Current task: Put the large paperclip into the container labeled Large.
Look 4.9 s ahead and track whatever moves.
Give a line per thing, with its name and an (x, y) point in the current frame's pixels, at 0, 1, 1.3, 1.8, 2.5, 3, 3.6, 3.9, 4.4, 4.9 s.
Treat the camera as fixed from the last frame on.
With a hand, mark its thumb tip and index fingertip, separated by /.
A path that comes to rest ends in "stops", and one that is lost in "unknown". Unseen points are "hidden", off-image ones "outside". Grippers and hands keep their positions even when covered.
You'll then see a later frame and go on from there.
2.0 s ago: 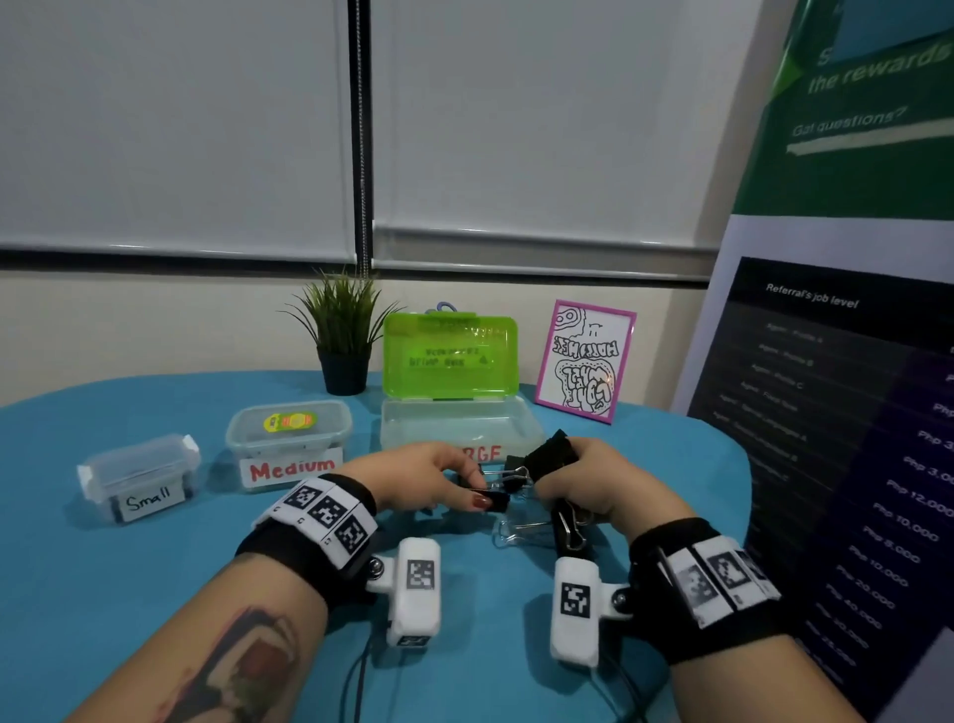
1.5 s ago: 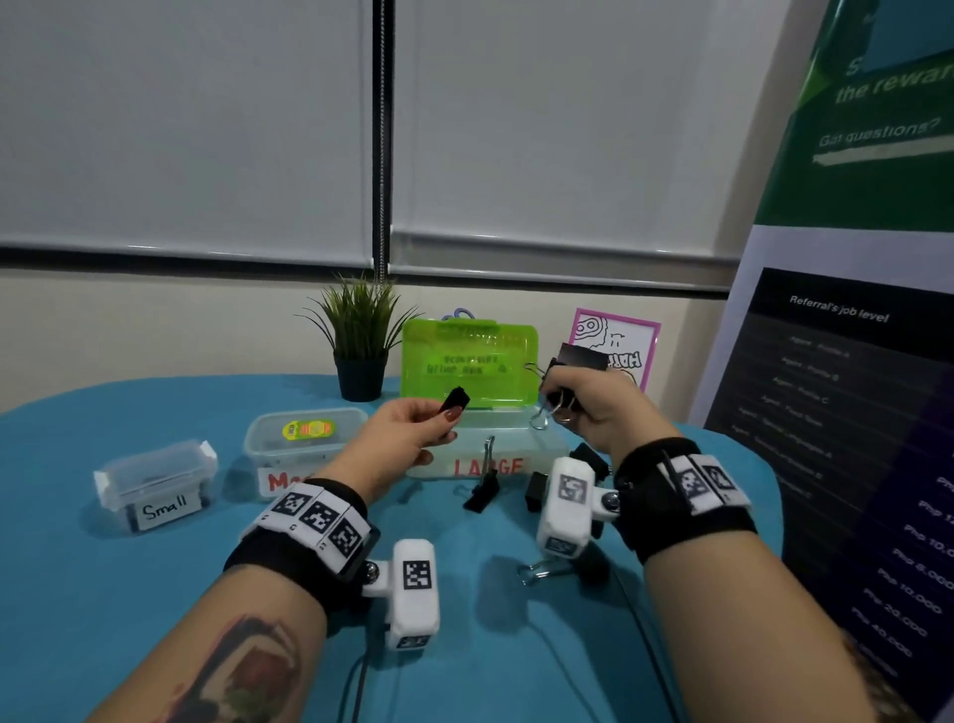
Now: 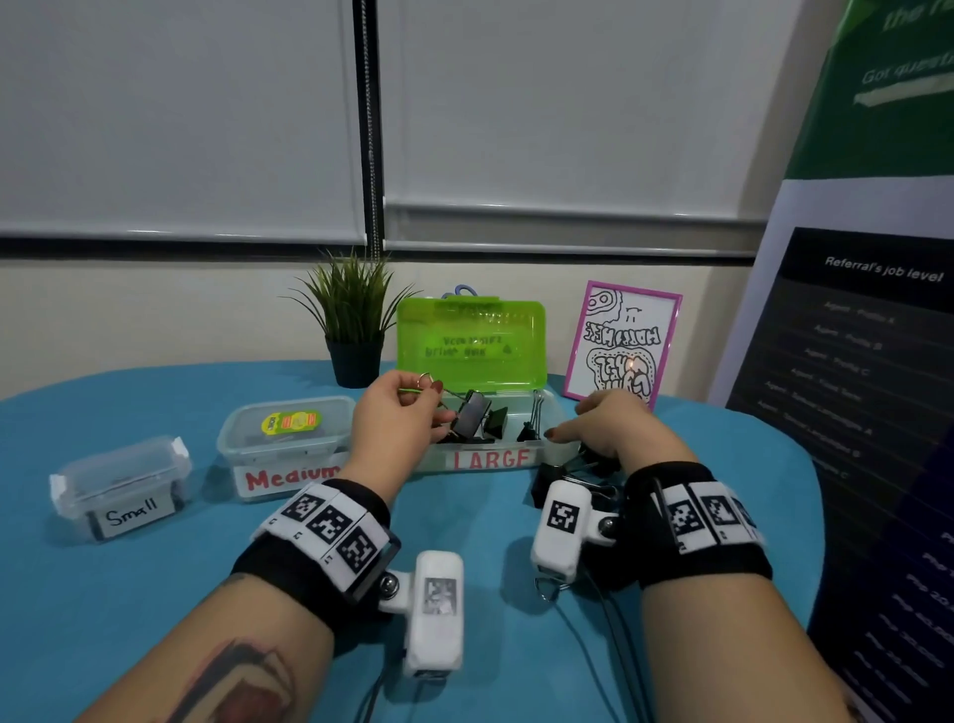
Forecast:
large black binder clip: (470, 414) (472, 413) (472, 413) (472, 413) (472, 413) (468, 418) (447, 412) stops
large black binder clip: hidden hidden hidden (607, 478) (633, 370) (496, 412) (492, 424) (492, 424) (492, 424) hidden
large black binder clip: hidden hidden hidden hidden (600, 448) hidden hidden hidden (535, 386) (504, 425)
left hand: (435, 381)/(431, 386) (483, 448)/(491, 442) (483, 448)/(489, 441) (491, 465)/(496, 442) (494, 470)/(497, 444) (498, 452)/(482, 382) (504, 483)/(476, 444) (507, 489)/(487, 411) (508, 485)/(482, 445) (509, 486)/(484, 450)
right hand: (531, 440)/(571, 417) (532, 400)/(542, 418) (572, 415)/(586, 400) (575, 473)/(611, 471) (623, 389)/(618, 374) (512, 416)/(502, 378) (582, 422)/(590, 433) (587, 447)/(583, 435) (532, 398)/(517, 374) (507, 465)/(544, 444)

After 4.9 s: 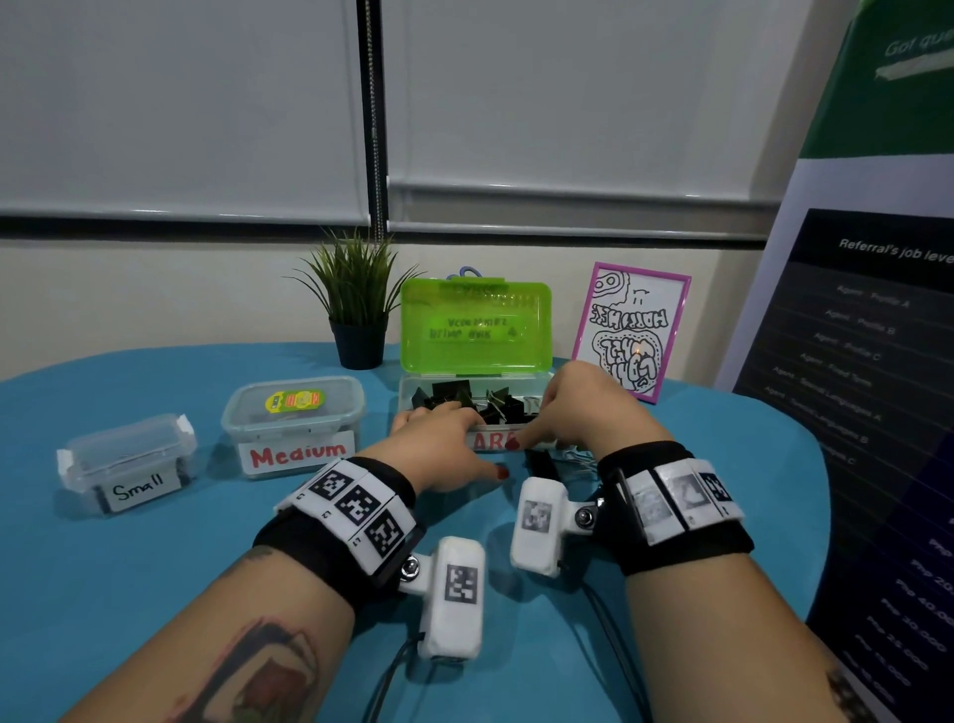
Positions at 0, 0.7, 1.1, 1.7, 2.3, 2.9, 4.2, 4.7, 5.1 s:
large black binder clip: (541, 462) (530, 405) (528, 391) (520, 412) (520, 412) (520, 412) hidden hidden hidden
large black binder clip: hidden hidden hidden hidden (602, 467) (605, 465) (522, 399) stops
left hand: (512, 467)/(487, 430) (510, 469)/(496, 391) (512, 471)/(506, 394) (513, 469)/(490, 406) (510, 468)/(488, 407) (512, 469)/(489, 407) (512, 468)/(489, 410) (571, 546)/(579, 487) (546, 515)/(550, 491)
right hand: (511, 445)/(548, 425) (529, 387)/(536, 373) (548, 378)/(524, 368) (556, 384)/(544, 374) (565, 476)/(593, 472) (583, 459)/(608, 457) (565, 380)/(560, 368) (608, 477)/(631, 451) (566, 496)/(557, 482)

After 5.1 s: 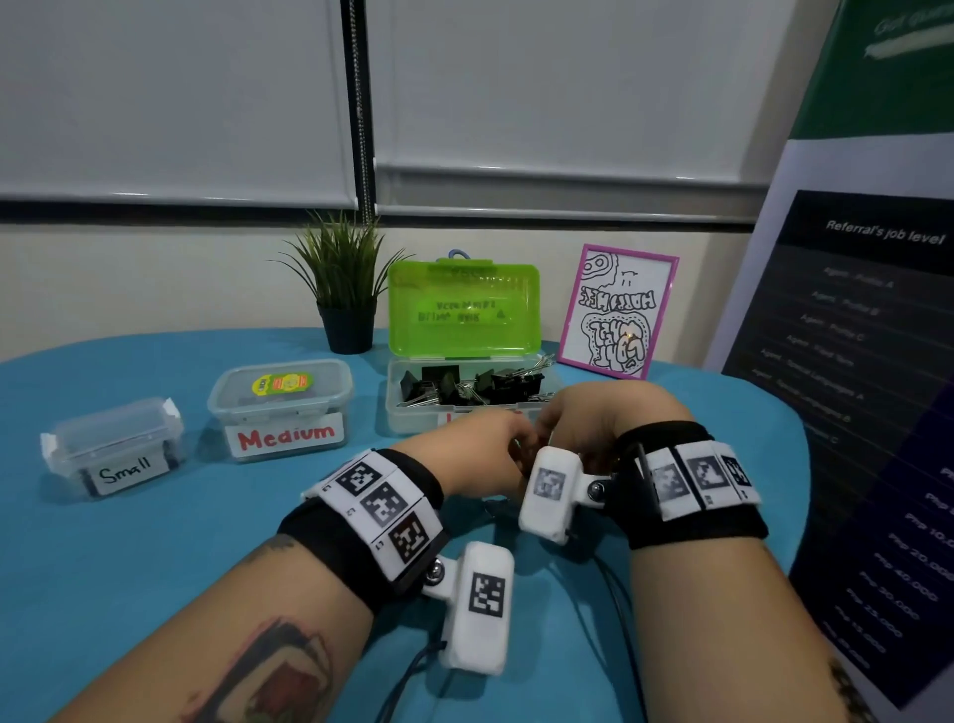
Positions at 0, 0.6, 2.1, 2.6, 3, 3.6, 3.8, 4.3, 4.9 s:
clear LARGE box with green lid: (467, 356) (467, 356) (467, 356) (467, 356) (467, 356) (467, 356) (467, 356) (469, 387) (467, 387)
left hand: (533, 492)/(537, 469) (523, 479)/(510, 467) (491, 434)/(457, 370) (491, 431)/(475, 425) (516, 444)/(460, 437) (487, 420)/(419, 384) (487, 416)/(389, 372) (474, 377)/(386, 328) (451, 395)/(463, 356)
right hand: (553, 474)/(544, 460) (538, 452)/(530, 439) (490, 377)/(493, 381) (555, 339)/(555, 354) (564, 328)/(547, 350) (531, 323)/(541, 346) (539, 318)/(547, 350) (544, 342)/(561, 359) (477, 405)/(488, 355)

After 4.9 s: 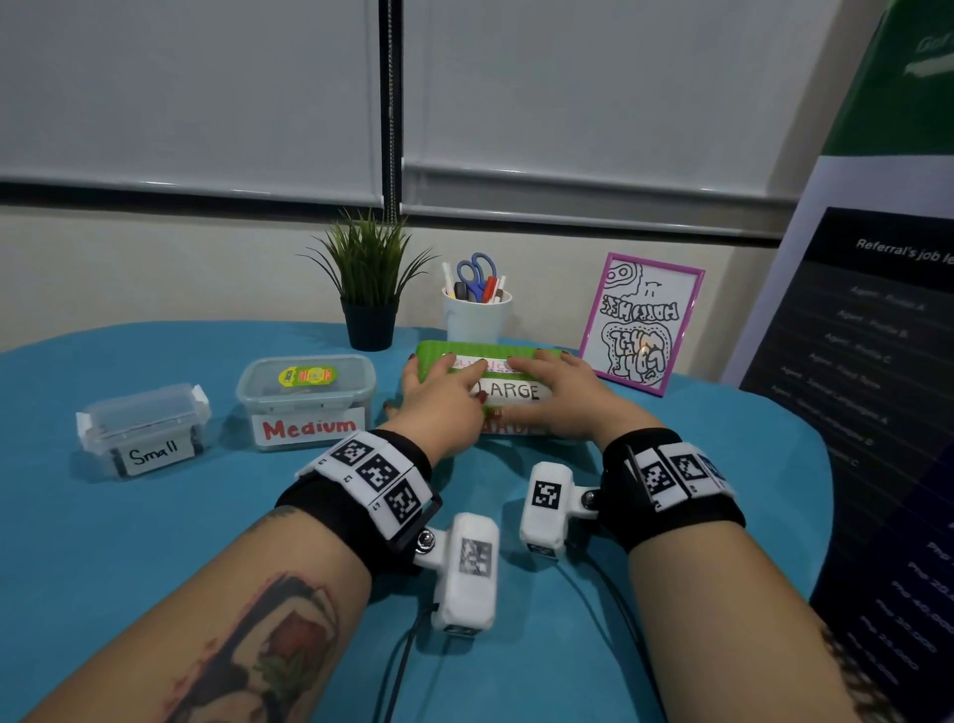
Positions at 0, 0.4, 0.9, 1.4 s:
clear LARGE box with green lid: (502, 389) (504, 389) (502, 389) (505, 425)
left hand: (470, 396)/(484, 358) (466, 400)/(484, 359) (479, 410)/(486, 358) (446, 444)/(432, 392)
right hand: (497, 408)/(509, 359) (503, 426)/(509, 356) (503, 429)/(506, 362) (468, 444)/(507, 361)

